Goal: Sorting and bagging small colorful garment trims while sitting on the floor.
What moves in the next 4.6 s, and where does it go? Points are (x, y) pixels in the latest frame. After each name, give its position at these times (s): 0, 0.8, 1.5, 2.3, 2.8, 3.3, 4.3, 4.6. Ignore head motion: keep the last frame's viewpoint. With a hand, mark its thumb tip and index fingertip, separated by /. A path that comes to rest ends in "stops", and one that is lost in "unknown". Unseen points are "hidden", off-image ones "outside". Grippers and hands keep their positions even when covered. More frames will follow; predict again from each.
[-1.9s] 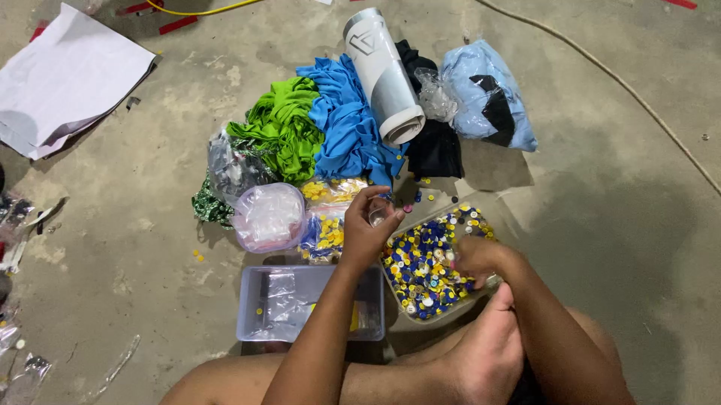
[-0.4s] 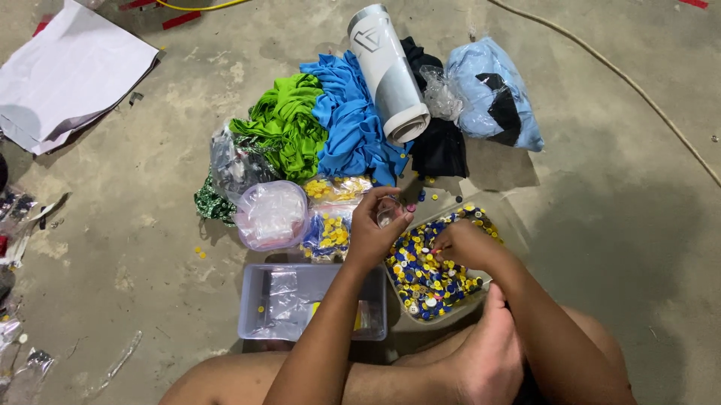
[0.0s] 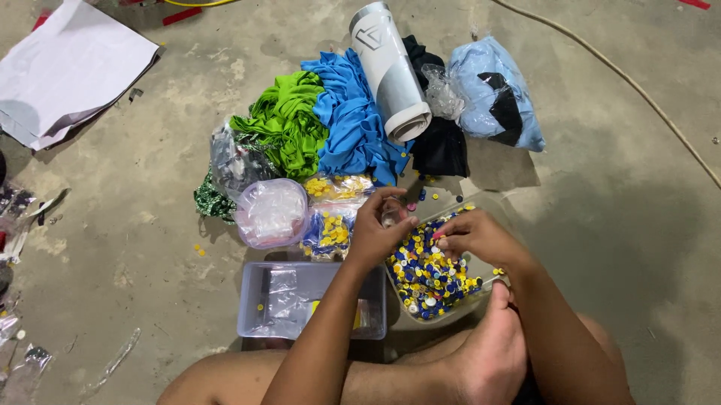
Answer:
small clear zip bag with yellow buttons: (393, 214) (419, 235) (418, 232) (415, 232) (389, 215) (390, 216) (380, 211) (375, 209)
left hand: (415, 221)/(405, 192) (436, 253)/(438, 220) (434, 249)/(436, 212) (438, 245)/(433, 208) (415, 223)/(404, 193) (415, 221)/(404, 193) (408, 215)/(393, 184) (403, 207)/(384, 180)
right hand: (440, 245)/(438, 237) (448, 238)/(443, 229) (450, 236)/(443, 224) (427, 240)/(420, 214) (423, 246)/(420, 234) (424, 243)/(417, 240) (422, 247)/(421, 237) (410, 277)/(411, 257)

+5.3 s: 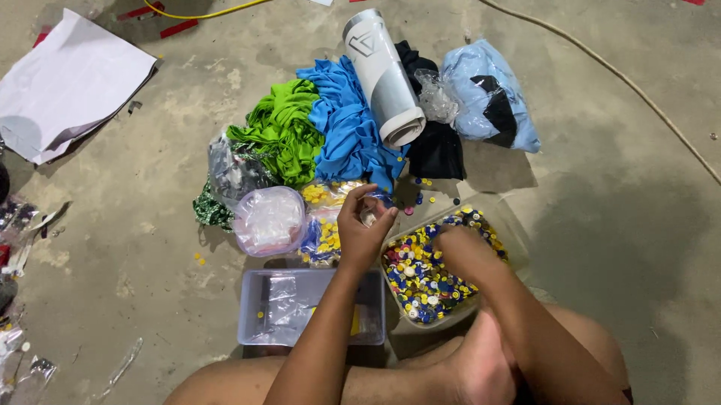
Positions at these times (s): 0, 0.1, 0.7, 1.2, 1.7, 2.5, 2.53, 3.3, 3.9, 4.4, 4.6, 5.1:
small clear zip bag with yellow buttons: (371, 215) (369, 214) (372, 215) (369, 214) (373, 217) (406, 233) (408, 234) (427, 248) (425, 248) (397, 228) (380, 220) (375, 217)
left hand: (394, 209)/(375, 185) (394, 208)/(374, 183) (398, 212)/(379, 186) (394, 209)/(376, 185) (398, 211)/(381, 186) (429, 250)/(422, 209) (431, 251)/(425, 211) (442, 261)/(445, 222) (441, 257)/(443, 220) (426, 236)/(414, 202) (407, 221)/(391, 191) (402, 216)/(386, 190)
right hand: (445, 253)/(438, 250) (447, 261)/(440, 255) (431, 252)/(428, 239) (421, 256)/(418, 233) (421, 254)/(416, 245) (433, 245)/(433, 237) (432, 246)/(432, 238) (437, 246)/(427, 243) (431, 248)/(417, 244) (466, 244)/(458, 235) (445, 255)/(450, 231) (463, 252)/(459, 247)

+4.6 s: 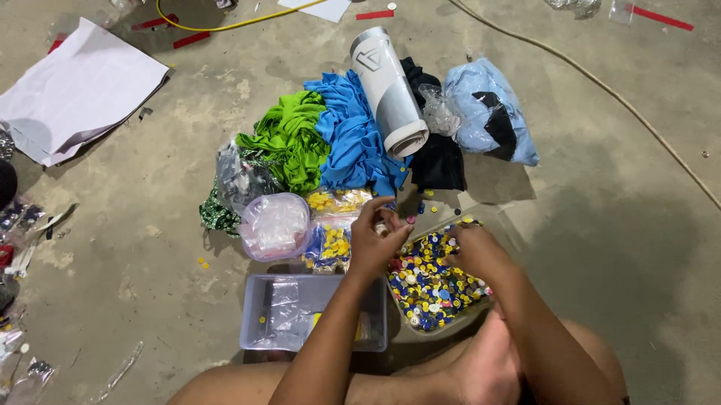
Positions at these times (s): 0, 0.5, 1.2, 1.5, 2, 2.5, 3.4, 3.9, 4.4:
right hand: (445, 263)/(450, 240) (462, 260)/(458, 255) (418, 283)/(401, 271) (436, 282)/(427, 271) (418, 280)/(391, 265) (423, 262)/(419, 261) (419, 272)/(415, 272) (422, 264)/(413, 267) (408, 263)/(402, 261)

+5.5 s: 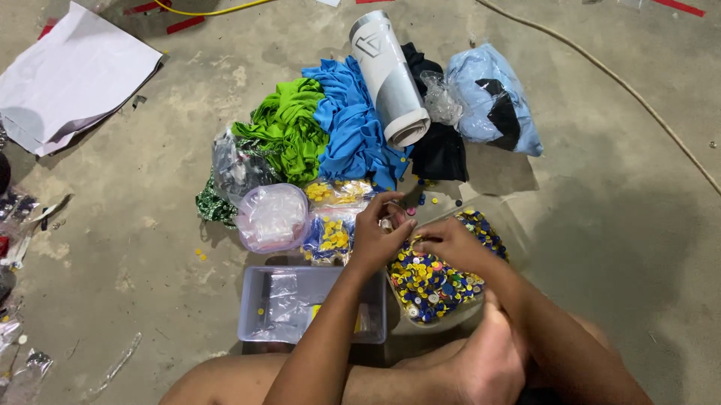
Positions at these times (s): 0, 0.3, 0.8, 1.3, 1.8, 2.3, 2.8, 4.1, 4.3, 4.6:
small clear zip bag with yellow buttons: (388, 222) (390, 223) (415, 237) (418, 239) (418, 239) (418, 239) (420, 238) (429, 235) (427, 244) (429, 246)
left hand: (412, 222)/(403, 195) (416, 230)/(405, 198) (437, 242)/(433, 209) (442, 248)/(435, 211) (443, 248)/(435, 212) (439, 247)/(436, 209) (435, 248)/(434, 210) (424, 219)/(427, 210) (422, 217)/(429, 216) (424, 222)/(432, 221)
right hand: (415, 251)/(410, 244) (432, 234)/(426, 220) (430, 238)/(422, 226) (437, 239)/(424, 228) (440, 233)/(427, 229) (442, 234)/(429, 231) (447, 231)/(434, 229) (435, 244)/(432, 232) (444, 231)/(444, 220) (440, 218)/(436, 217)

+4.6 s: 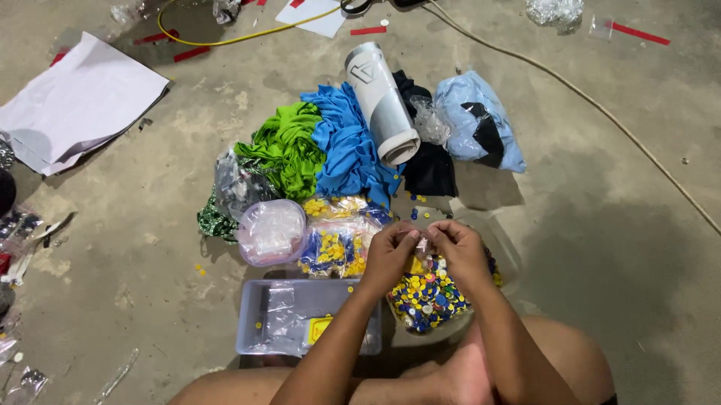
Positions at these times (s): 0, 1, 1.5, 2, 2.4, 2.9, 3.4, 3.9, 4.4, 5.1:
small clear zip bag with yellow buttons: (422, 255) (411, 251) (413, 244) (399, 244) (349, 242) (335, 237) stops
small clear zip bag: hidden hidden hidden hidden hidden hidden hidden (390, 241) (405, 240) (413, 252)
pack of clear bags with yellow label: (320, 330) (320, 330) (320, 330) (320, 330) (320, 330) (315, 331) (316, 336) (339, 314) stops
left hand: (417, 232)/(424, 231) (411, 233)/(413, 234) (401, 232)/(403, 230) (393, 227)/(394, 226) (330, 223)/(326, 218) (288, 228)/(293, 227) (278, 234)/(283, 230) (334, 239)/(340, 264) (397, 224)/(389, 234) (418, 238)/(406, 237)
right hand: (431, 229)/(428, 228) (415, 229)/(411, 236) (426, 225)/(421, 235) (404, 253)/(405, 240) (366, 245)/(370, 236) (307, 302)/(309, 301) (304, 304)/(305, 305) (400, 253)/(399, 254) (434, 235)/(425, 220) (418, 240)/(412, 240)

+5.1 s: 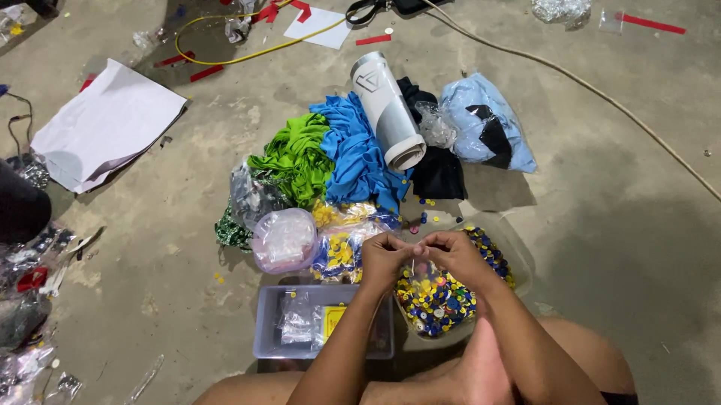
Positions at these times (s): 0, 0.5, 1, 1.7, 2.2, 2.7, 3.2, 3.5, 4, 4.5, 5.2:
small clear zip bag: (418, 261) (410, 251) (407, 258) (393, 246) (394, 248) (396, 247) (406, 254) (412, 264) (383, 240) (384, 239) (402, 251)
left hand: (422, 247)/(410, 246) (417, 255)/(401, 247) (425, 273)/(420, 241) (415, 257)/(404, 238) (413, 254)/(403, 238) (412, 252)/(403, 238) (422, 271)/(416, 245) (431, 279)/(429, 249) (406, 248)/(390, 220) (405, 246)/(388, 219) (419, 275)/(410, 234)
right hand: (422, 249)/(417, 249) (422, 249)/(414, 250) (420, 257)/(414, 258) (423, 278)/(419, 280) (424, 294)/(426, 284) (432, 282)/(434, 287) (435, 255)/(431, 251) (419, 261)/(409, 257) (418, 287)/(414, 281) (410, 287)/(417, 284) (428, 262)/(422, 252)

